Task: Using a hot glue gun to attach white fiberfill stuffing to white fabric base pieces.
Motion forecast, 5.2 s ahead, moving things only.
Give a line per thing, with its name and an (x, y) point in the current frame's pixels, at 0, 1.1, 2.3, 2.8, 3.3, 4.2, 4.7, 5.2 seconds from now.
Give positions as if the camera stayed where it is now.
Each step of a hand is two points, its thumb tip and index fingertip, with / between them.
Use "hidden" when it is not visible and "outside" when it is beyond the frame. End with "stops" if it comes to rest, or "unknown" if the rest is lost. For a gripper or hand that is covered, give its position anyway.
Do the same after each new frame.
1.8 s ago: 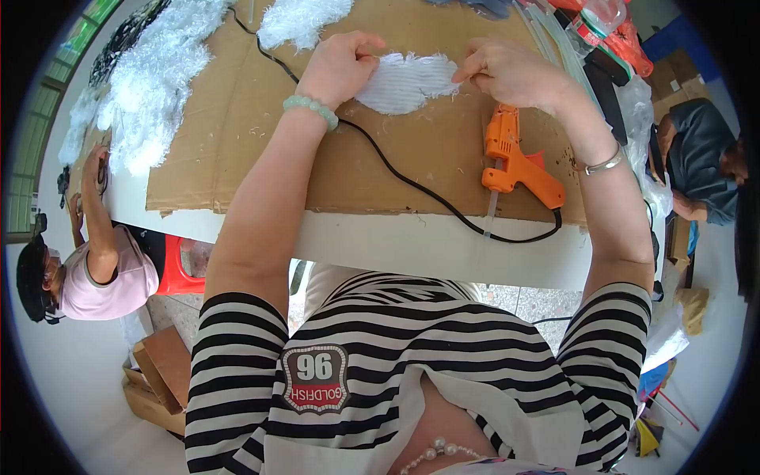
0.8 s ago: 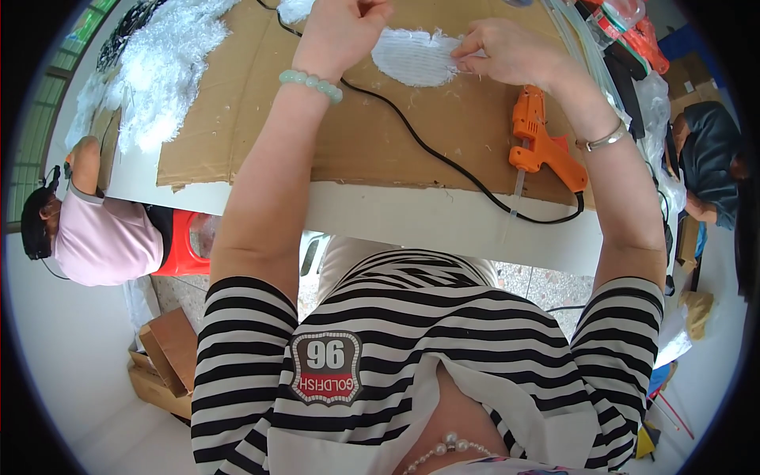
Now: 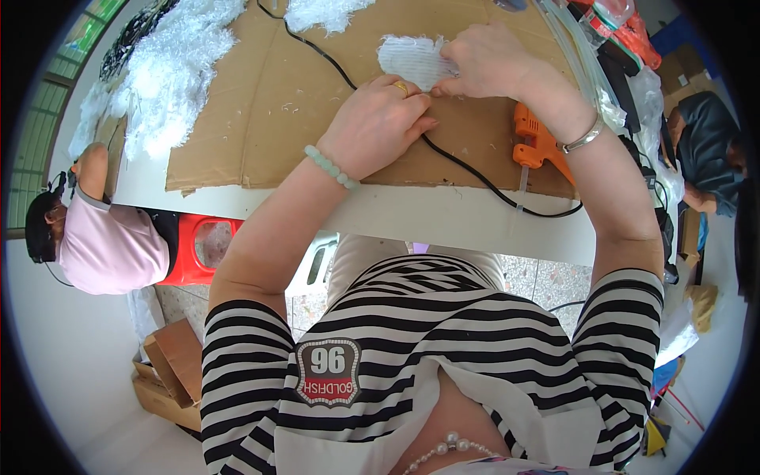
orange hot glue gun: (534, 140) (534, 140) (534, 140) (534, 140) (534, 140) (573, 103) (544, 51) (533, 52)
white ribbed fabric base piece: (417, 59) (429, 61) (436, 59) stops
left hand: (428, 120)/(421, 108) (428, 119)/(426, 105) (448, 102)/(450, 80) (445, 102)/(447, 80) (448, 101)/(448, 81) (441, 90)/(446, 74) (445, 104)/(450, 78) (449, 106)/(449, 78)
right hand: (442, 89)/(461, 66) (485, 56)/(479, 43) (564, 173)/(558, 115) (525, 77)/(511, 51) (508, 66)/(481, 34) (594, 135)/(582, 113) (554, 64)/(534, 72) (543, 68)/(528, 78)

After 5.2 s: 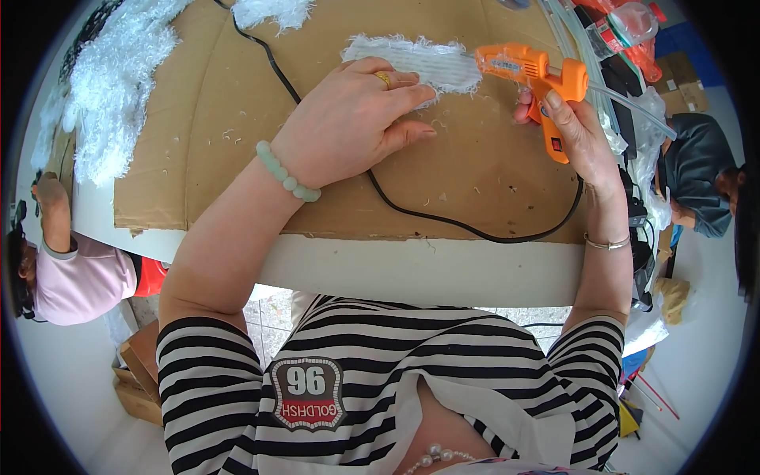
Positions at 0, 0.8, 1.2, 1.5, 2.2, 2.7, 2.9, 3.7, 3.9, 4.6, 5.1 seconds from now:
orange hot glue gun: (544, 76) (538, 76) (519, 72) (537, 72) (495, 57) (471, 49) (460, 45) (447, 40) (452, 40) (471, 43) (449, 42)
left hand: (424, 131)/(426, 94) (425, 131)/(423, 96) (422, 130)/(421, 95) (424, 131)/(420, 98) (425, 133)/(416, 100) (425, 137)/(411, 104) (422, 139)/(414, 104) (426, 137)/(409, 106) stops
right hand: (548, 93)/(523, 95) (543, 91)/(526, 108) (522, 91)/(512, 105) (540, 87)/(530, 105) (498, 78)/(501, 96) (471, 74)/(479, 88) (464, 67)/(468, 84) (448, 62)/(464, 81) (457, 60)/(469, 82) (478, 63)/(484, 87) (458, 64)/(468, 87)

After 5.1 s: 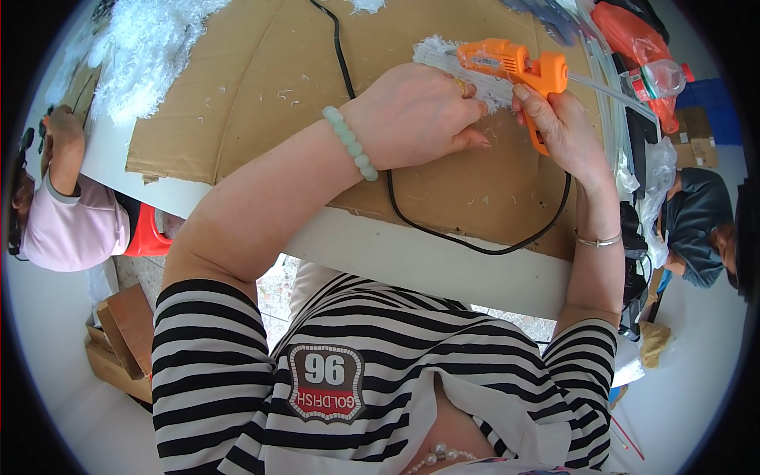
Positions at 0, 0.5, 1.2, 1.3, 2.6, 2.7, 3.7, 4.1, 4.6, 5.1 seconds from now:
orange hot glue gun: (522, 68) (583, 53) (532, 23) (529, 22) (557, 40) (556, 40) (524, 34) (512, 20) (506, 18) outside
right hand: (520, 88)/(519, 110) (590, 67)/(551, 74) (525, 38)/(510, 45) (523, 39)/(509, 45) (548, 50)/(527, 52) (547, 50)/(527, 52) (519, 46)/(502, 45) (502, 31)/(489, 38) (493, 33)/(479, 36) (463, 13)/(454, 16)

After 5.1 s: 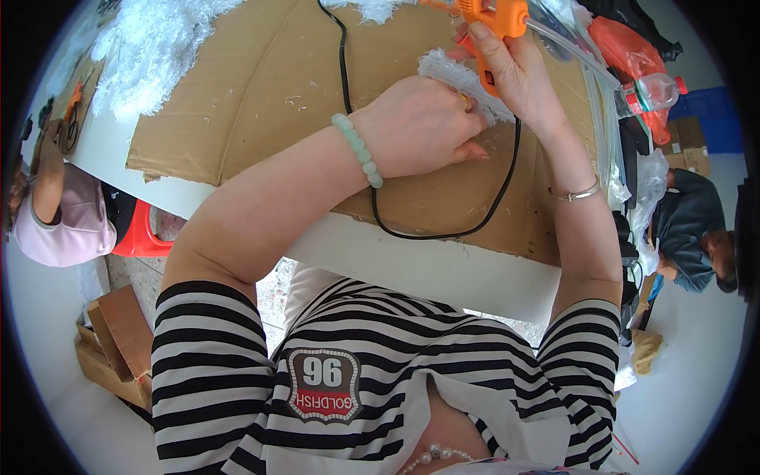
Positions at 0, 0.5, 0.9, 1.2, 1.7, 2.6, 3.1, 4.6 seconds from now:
orange hot glue gun: (484, 14) (540, 21) (576, 95) (542, 96) (511, 86) (510, 89) (513, 94) (515, 103)
left hand: (477, 153)/(459, 127) (477, 155)/(461, 128) (475, 152)/(468, 126) (464, 159)/(464, 133) (461, 165)/(464, 135) (461, 160)/(469, 135) (456, 153)/(456, 143) (458, 150)/(448, 143)
right hand: (468, 29)/(459, 31) (533, 22)/(503, 23) (581, 114)/(548, 102) (546, 116)/(521, 111) (504, 108)/(503, 113) (506, 108)/(507, 128) (508, 115)/(510, 130) (514, 120)/(516, 135)

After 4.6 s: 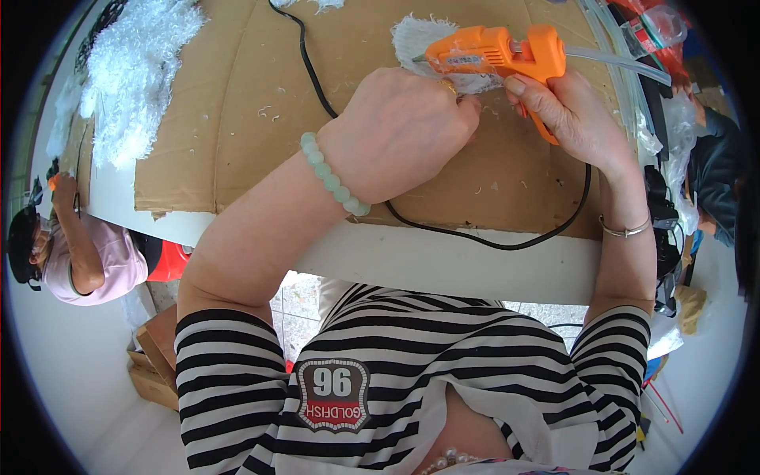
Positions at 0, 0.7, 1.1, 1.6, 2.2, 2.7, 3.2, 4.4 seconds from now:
orange hot glue gun: (508, 57) (532, 41) (546, 22) (512, 25) stops
left hand: (454, 124)/(440, 118) (457, 124)/(441, 118) (454, 129)/(444, 108) (450, 126)/(448, 103) (366, 28)/(365, 18) (388, 24)/(387, 22) (393, 33)/(399, 26) (396, 97)/(416, 85)
right hand: (509, 78)/(519, 94) (533, 64)/(519, 79) (559, 35)/(513, 50) (516, 30)/(477, 46) (516, 30)/(472, 46) (519, 28)/(476, 42) (518, 28)/(475, 43) (511, 30)/(474, 47)

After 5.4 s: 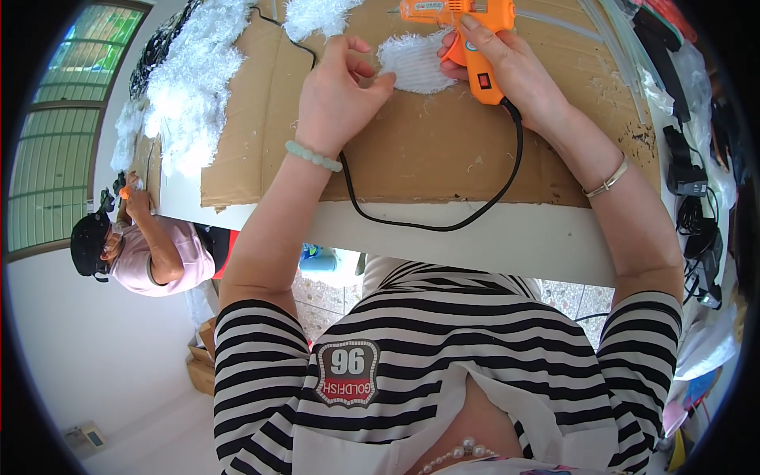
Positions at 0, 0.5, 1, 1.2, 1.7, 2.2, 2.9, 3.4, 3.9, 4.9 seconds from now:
orange hot glue gun: (470, 18) (468, 17) (471, 18) (471, 18) (471, 18) (468, 16) outside (610, 9) (544, 60) (537, 60)
left hand: (376, 73)/(362, 52) (395, 69)/(394, 47) (314, 55)/(309, 45) (363, 83)/(357, 84) (385, 51)/(385, 49) (374, 31)/(365, 31) (363, 35)/(372, 26) (321, 23)/(313, 13) (363, 30)/(376, 4) (416, 46)/(419, 38)
right hand: (466, 16)/(451, 41) (462, 17)/(446, 42) (464, 16)/(450, 43) (463, 17)/(448, 42) (466, 18)/(449, 41) (467, 19)/(450, 43) outside (641, 32)/(580, 33) (546, 75)/(530, 82) (533, 81)/(535, 85)

